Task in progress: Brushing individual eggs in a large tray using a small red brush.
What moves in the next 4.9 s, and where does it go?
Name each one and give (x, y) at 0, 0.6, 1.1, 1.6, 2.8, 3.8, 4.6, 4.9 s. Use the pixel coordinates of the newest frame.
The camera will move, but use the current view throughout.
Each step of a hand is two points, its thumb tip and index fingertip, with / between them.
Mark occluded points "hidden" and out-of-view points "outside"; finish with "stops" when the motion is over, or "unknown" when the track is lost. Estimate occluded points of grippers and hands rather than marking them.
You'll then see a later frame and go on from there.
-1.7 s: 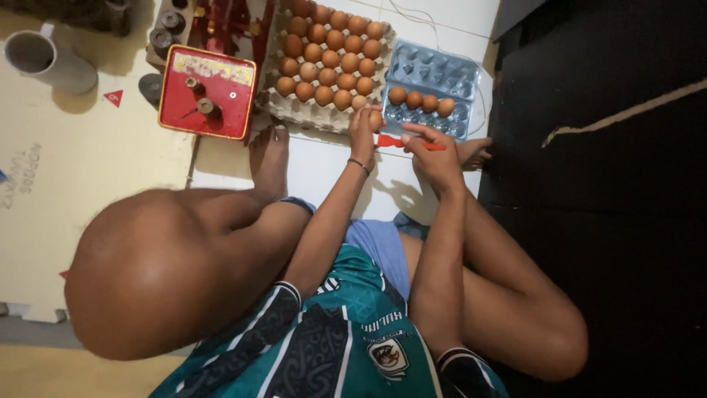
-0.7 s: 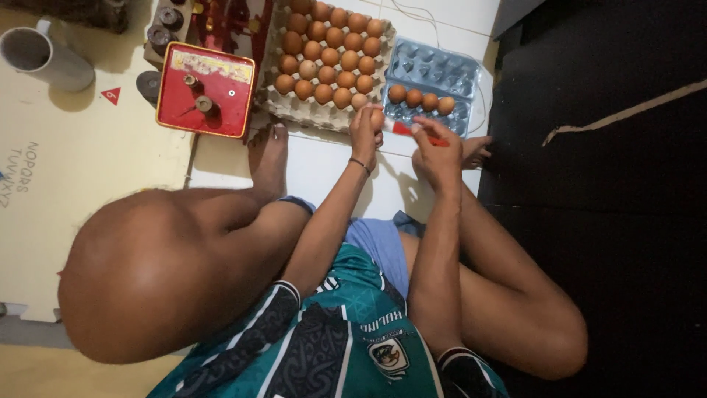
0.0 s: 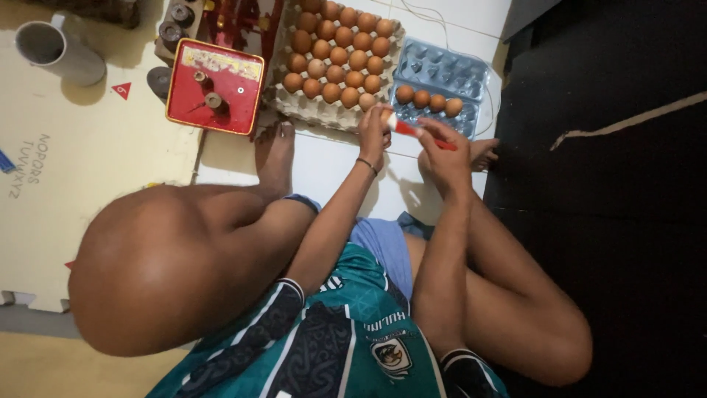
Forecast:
small red brush: (421, 134) (414, 142) (421, 137) (416, 132) (413, 144) (423, 135) (414, 148) (413, 147)
right hand: (416, 131)/(418, 117) (407, 135)/(408, 125) (416, 132)/(416, 121) (414, 129)/(414, 117) (409, 139)/(407, 123) (416, 133)/(415, 123) (408, 140)/(407, 130) (408, 139)/(407, 126)

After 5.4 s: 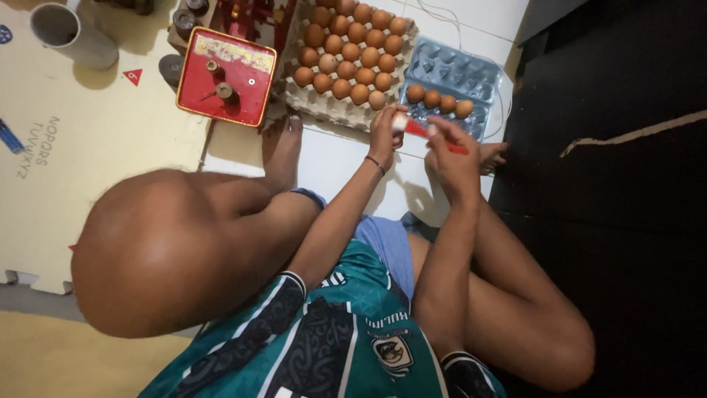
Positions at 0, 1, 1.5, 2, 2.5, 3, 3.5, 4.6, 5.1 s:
small red brush: (431, 136) (430, 146) (443, 136) (431, 145) (440, 198) (426, 148) (440, 133) (440, 131) (434, 141)
right hand: (429, 135)/(427, 119) (428, 140)/(426, 124) (437, 134)/(435, 119) (429, 138)/(428, 124) (445, 200)/(444, 179) (419, 145)/(423, 128) (434, 131)/(433, 116) (435, 132)/(434, 119) (427, 135)/(425, 122)

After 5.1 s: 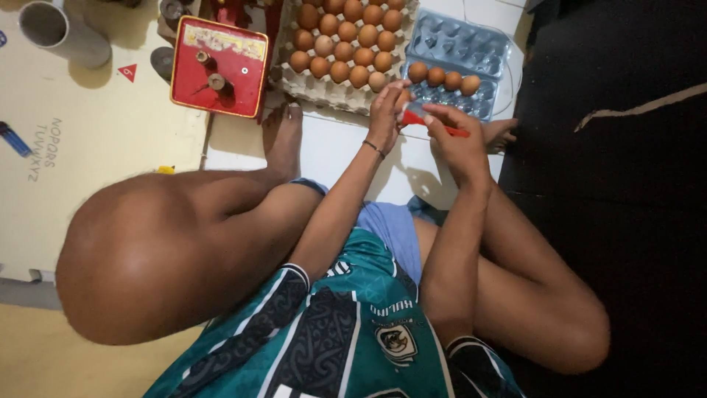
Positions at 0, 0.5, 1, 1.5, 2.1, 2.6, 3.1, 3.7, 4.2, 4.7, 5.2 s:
left hand: (400, 84)/(407, 80) (394, 83)/(406, 83) (405, 89)/(411, 82) (392, 85)/(404, 82) (394, 87)/(402, 85) (393, 86)/(403, 86) (391, 86)/(401, 89) (390, 86)/(403, 92) (391, 86)/(402, 91) (389, 85)/(399, 90) (385, 87)/(394, 89)

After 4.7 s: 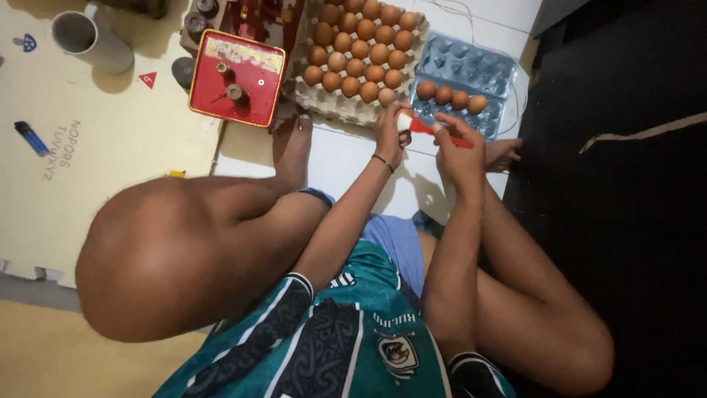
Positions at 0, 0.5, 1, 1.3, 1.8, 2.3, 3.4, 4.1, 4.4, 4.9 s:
brown egg: (404, 117) (398, 116) (395, 116) (393, 115) (385, 111) (385, 111) (395, 105) (400, 108) stops
small red brush: (435, 132) (435, 127) (435, 113) (424, 123) (417, 134) (418, 134) (427, 134) (432, 116) (431, 116) (428, 136)
left hand: (397, 100)/(406, 105) (393, 102)/(401, 103) (388, 101)/(399, 103) (386, 100)/(394, 104) (379, 92)/(388, 98) (378, 94)/(389, 98) (387, 84)/(402, 90) (393, 91)/(403, 94) (393, 96)/(404, 97) (397, 99)/(407, 100)
right hand: (433, 127)/(431, 116) (426, 124)/(427, 126) (431, 119)/(433, 105) (419, 127)/(424, 112) (411, 132)/(412, 122) (412, 131)/(413, 120) (404, 130)/(409, 131) (418, 115)/(417, 127) (414, 121)/(413, 116) (405, 130)/(404, 131)

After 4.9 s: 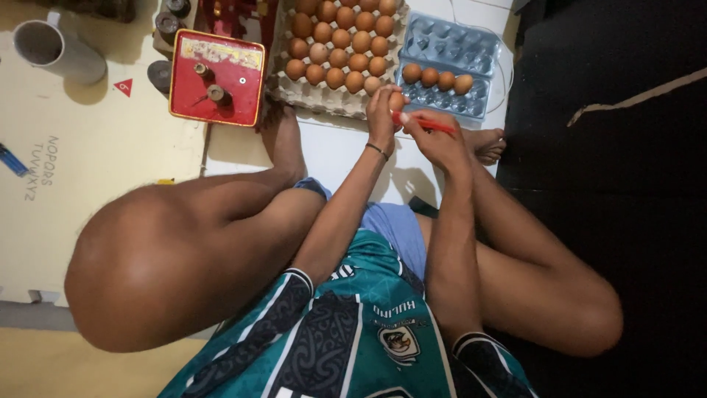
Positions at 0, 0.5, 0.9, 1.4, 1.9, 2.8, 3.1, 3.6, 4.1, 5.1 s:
small red brush: (424, 123) (428, 122) (432, 113) (435, 118) (431, 116) (425, 127) (428, 125) (432, 122) (460, 126) (420, 121)
right hand: (401, 118)/(400, 119) (408, 116)/(409, 111) (412, 109)/(414, 102) (410, 111)/(412, 107) (411, 112)/(411, 102) (403, 122)/(405, 117) (406, 124)/(408, 119) (409, 113)/(418, 121) (452, 120)/(439, 109) (402, 119)/(399, 107)

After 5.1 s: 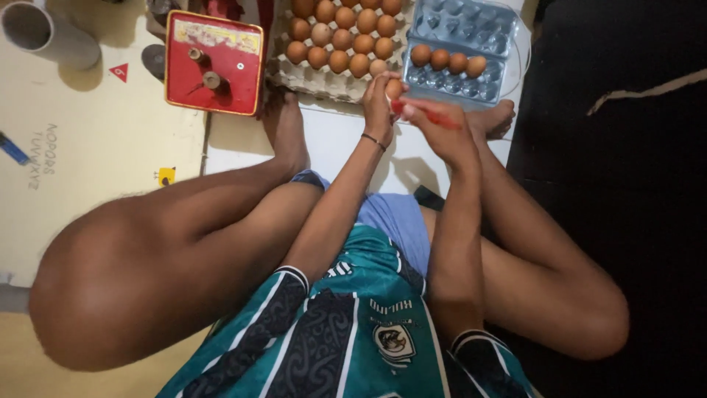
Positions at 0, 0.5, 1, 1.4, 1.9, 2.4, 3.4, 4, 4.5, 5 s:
brown egg: (394, 88) (396, 92) (394, 93) (401, 94) (398, 95) (396, 97) (386, 91) (382, 85) (385, 89) (375, 90)
small red brush: (425, 114) (429, 107) (429, 113) (441, 98) (433, 118) (427, 110) (424, 99) (417, 99) (424, 96) (418, 99)
left hand: (384, 77)/(396, 76) (390, 77)/(400, 79) (388, 76)/(400, 79) (394, 76)/(402, 73) (394, 77)/(404, 77) (388, 68)/(404, 79) (380, 76)/(393, 76) (374, 68)/(383, 73) (378, 68)/(389, 74) (369, 73)/(381, 76)
right hand: (406, 112)/(403, 99) (415, 105)/(413, 96) (411, 109)/(410, 100) (431, 91)/(429, 80) (420, 112)/(419, 103) (408, 103)/(410, 97) (412, 99)/(410, 100) (408, 89)/(403, 91) (416, 90)/(415, 92) (407, 93)/(403, 97)

